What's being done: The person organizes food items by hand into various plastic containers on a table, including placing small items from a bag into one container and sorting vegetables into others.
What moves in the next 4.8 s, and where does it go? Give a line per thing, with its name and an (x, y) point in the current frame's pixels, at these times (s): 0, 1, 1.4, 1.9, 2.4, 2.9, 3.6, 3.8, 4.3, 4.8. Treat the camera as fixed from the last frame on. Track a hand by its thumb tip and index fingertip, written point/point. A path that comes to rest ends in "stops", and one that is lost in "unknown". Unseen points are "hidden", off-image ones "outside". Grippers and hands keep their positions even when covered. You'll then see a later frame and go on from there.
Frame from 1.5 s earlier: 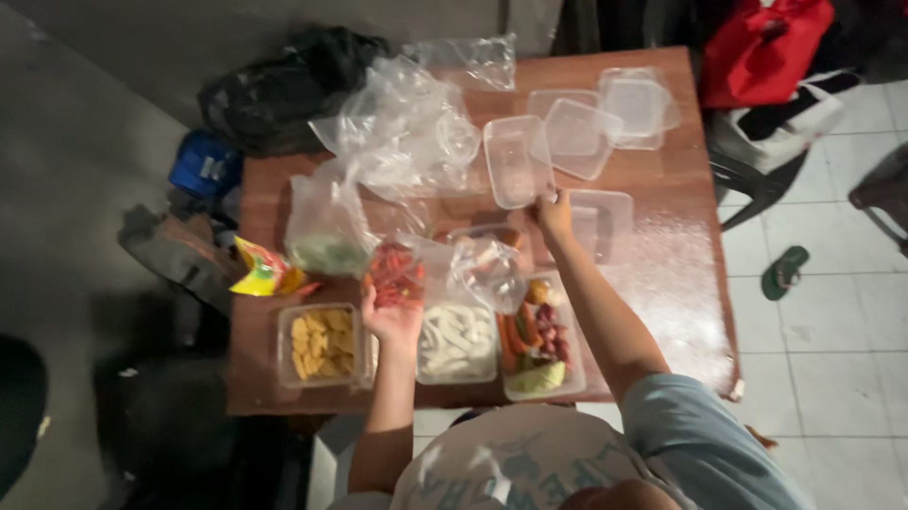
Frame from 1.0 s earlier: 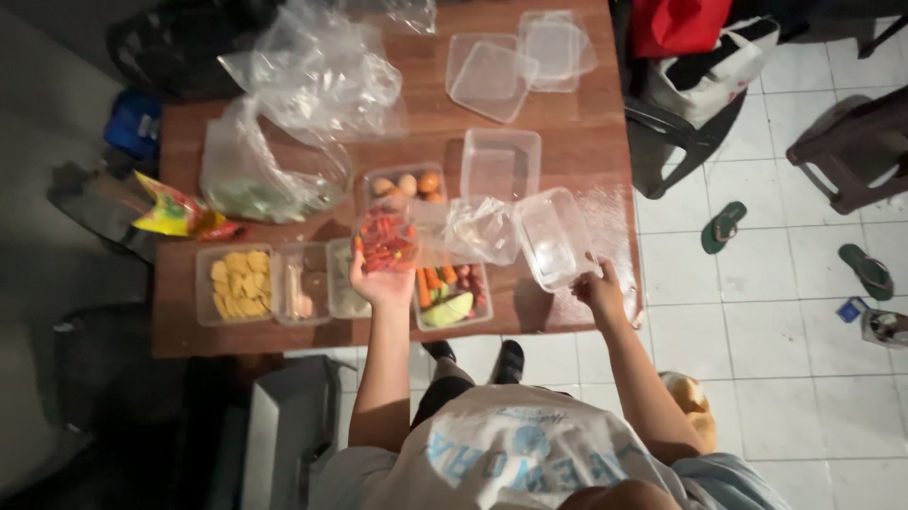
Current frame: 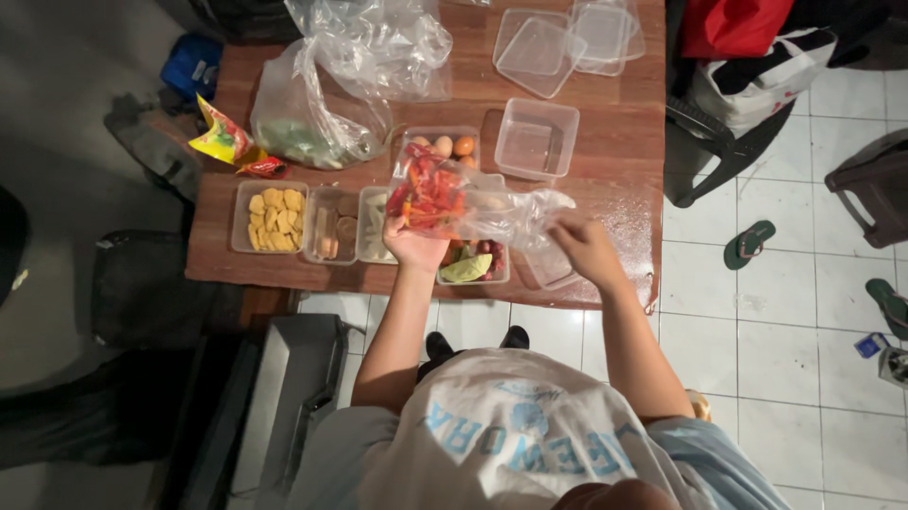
clear plastic bag of chilies: (465, 203) (487, 206) (495, 210) (489, 217) (459, 207) (437, 209) (457, 207) (470, 210) (500, 227) (500, 230)
bunch of red chilies: hidden hidden hidden hidden (505, 210) (542, 236) (531, 244) stops
left hand: (399, 219)/(422, 174) (409, 204)/(440, 169) (423, 207)/(456, 183) (423, 214)/(450, 193) (392, 216)/(421, 187) (366, 225)/(389, 193) (380, 214)/(400, 189) (401, 207)/(434, 182) (432, 214)/(469, 193) (437, 215)/(474, 193)
right hand: (552, 228)/(543, 225) (518, 234)/(496, 209) (486, 228)/(476, 183) (483, 225)/(476, 212) (522, 207)/(518, 196) (551, 226)/(550, 227) (573, 211)/(567, 202) (567, 233)/(553, 222) (496, 236)/(496, 198) (485, 238)/(483, 206)

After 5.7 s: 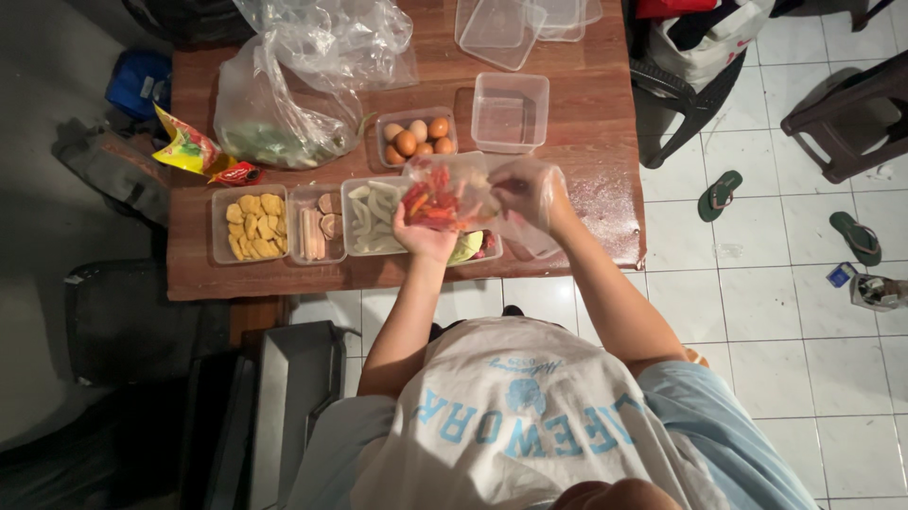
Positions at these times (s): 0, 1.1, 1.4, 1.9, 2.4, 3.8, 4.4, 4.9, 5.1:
clear plastic bag of chilies: (471, 195) (426, 188) (423, 189) (437, 186) (469, 187) (483, 209) (435, 190) (419, 198) (422, 201)
narrow clear plastic container: (535, 231) (535, 231) (536, 208) (525, 207) stops
green chili: (482, 181) (532, 186) (540, 218) stops
left hand: (400, 201)/(424, 175) (353, 217)/(369, 189) (350, 215)/(371, 185) (362, 205)/(387, 174) (394, 186)/(425, 157) (433, 200)/(447, 176) (370, 199)/(385, 181) (351, 211)/(362, 189) (349, 214)/(362, 188)
right hand: (498, 187)/(493, 181) (523, 183)/(521, 183) (557, 186)/(558, 178) (558, 199)/(562, 193) (502, 217)/(496, 180) (484, 225)/(483, 218) (531, 192)/(528, 180) (521, 190)/(524, 185) (519, 190)/(522, 184)

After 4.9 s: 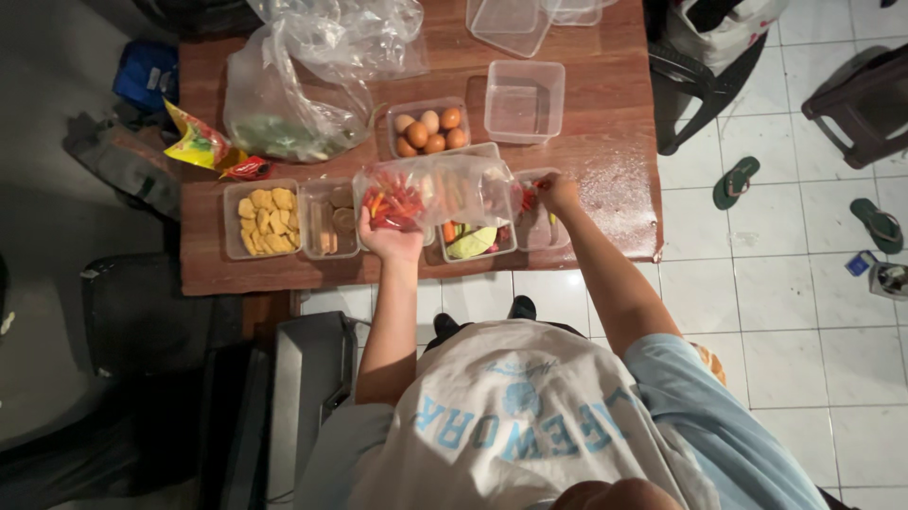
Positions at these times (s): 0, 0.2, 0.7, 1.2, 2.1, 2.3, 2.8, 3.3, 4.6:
clear plastic bag of chilies: (430, 193) (433, 196) (446, 187) (492, 198) (493, 204) (493, 205) (487, 199) (466, 187) (436, 191)
bunch of red chilies: hidden hidden hidden hidden hidden hidden (488, 202) (514, 190) (541, 202)
left hand: (362, 207)/(372, 184) (360, 209)/(372, 183) (369, 193)/(395, 165) (423, 184)/(454, 171) (422, 193)/(457, 169) (429, 191)/(468, 171) (419, 194)/(445, 176) (394, 193)/(422, 171) (363, 205)/(382, 178)
right hand: (532, 184)/(535, 179) (529, 184)/(533, 178) (577, 173)/(570, 173) (509, 216)/(500, 194) (490, 219)/(478, 200) (492, 217)/(482, 196) (503, 205)/(493, 195) (531, 191)/(536, 186) (554, 197)/(551, 184)

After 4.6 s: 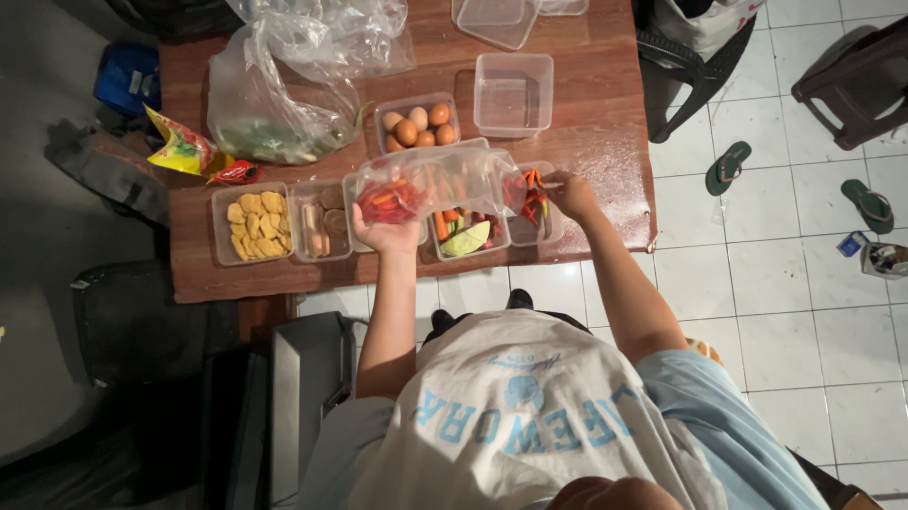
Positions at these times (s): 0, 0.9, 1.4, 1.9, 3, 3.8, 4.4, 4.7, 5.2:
clear plastic bag of chilies: (426, 188) (486, 201) (486, 202) (480, 197) (433, 185) (482, 198) (484, 202) (488, 206) (489, 210)
bunch of red chilies: hidden hidden hidden (487, 200) (529, 208) hidden hidden hidden hidden
left hand: (353, 205)/(371, 177) (422, 189)/(450, 168) (427, 190)/(448, 171) (414, 189)/(433, 173) (358, 199)/(382, 169) (403, 188)/(439, 175) (418, 192)/(462, 173) (428, 195)/(460, 172) (435, 196)/(468, 184)
right hand: (544, 190)/(542, 177) (485, 226)/(471, 182) (482, 221)/(476, 204) (499, 207)/(492, 203) (531, 194)/(530, 183) (496, 221)/(482, 181) (486, 215)/(472, 194) (489, 225)/(475, 185) (493, 218)/(480, 209)

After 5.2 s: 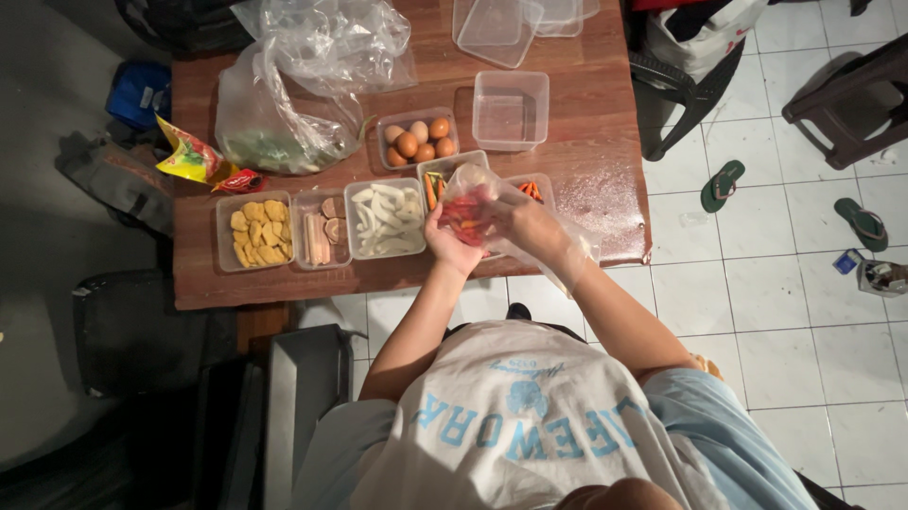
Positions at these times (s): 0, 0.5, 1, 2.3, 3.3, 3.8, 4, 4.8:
clear plastic bag of chilies: (491, 217) (468, 197) (424, 196) (482, 205) (498, 221) (465, 207) (438, 205) (430, 202)
bunch of red chilies: hidden (504, 200) (540, 195) hidden hidden hidden hidden hidden
bunch of red chilies: hidden hidden hidden hidden hidden (512, 212) (539, 209) (522, 241)
left hand: (438, 202)/(470, 191) (403, 204)/(436, 186) (362, 217)/(381, 199) (415, 194)/(455, 173) (440, 202)/(463, 199) (402, 206)/(430, 191) (370, 213)/(393, 196) (355, 213)/(379, 193)
right hand: (495, 223)/(482, 215) (513, 205)/(506, 192) (547, 194)/(548, 187) (518, 228)/(505, 203) (487, 239)/(479, 218) (528, 223)/(524, 210) (551, 214)/(552, 204) (530, 240)/(524, 233)

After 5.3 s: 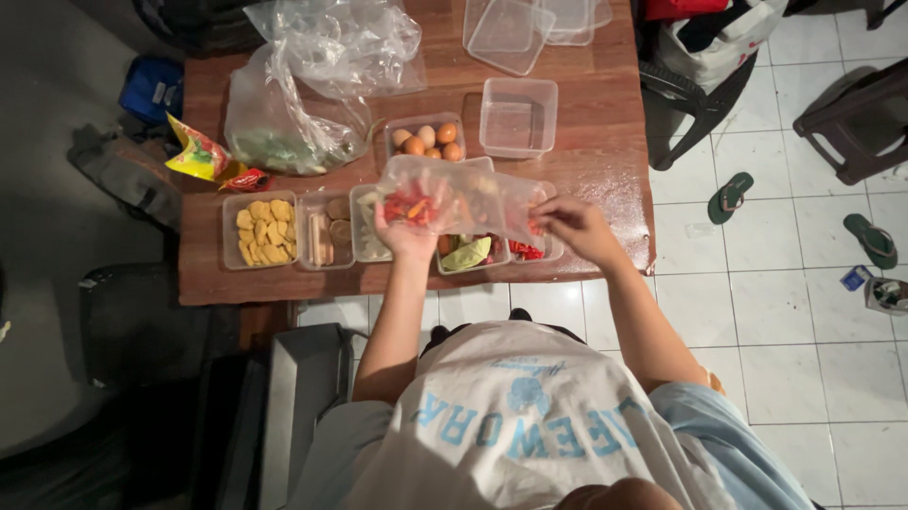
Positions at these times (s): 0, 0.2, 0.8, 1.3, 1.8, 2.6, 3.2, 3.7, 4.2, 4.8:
clear plastic bag of chilies: (454, 200) (483, 208) (495, 220) (472, 203) (428, 196) (458, 198) (492, 218) (491, 216) (471, 203) (425, 194)
bunch of red chilies: hidden hidden hidden (503, 218) (534, 222) hidden hidden hidden hidden hidden
bunch of red chilies: hidden hidden hidden hidden hidden hidden hidden hidden (474, 213) (532, 219)
left hand: (377, 201)/(402, 177) (412, 196)/(440, 177) (436, 202)/(458, 201) (404, 205)/(427, 188) (352, 208)/(374, 198) (389, 197)/(407, 190) (438, 197)/(457, 191) (430, 195)/(445, 192) (404, 198)/(423, 190) (351, 203)/(368, 189)
right hand: (546, 224)/(536, 214) (510, 228)/(498, 209) (483, 239)/(471, 213) (497, 225)/(491, 211) (542, 234)/(541, 222) (535, 224)/(521, 211) (466, 236)/(450, 186) (474, 231)/(468, 215) (490, 218)/(489, 208) (536, 220)/(539, 213)

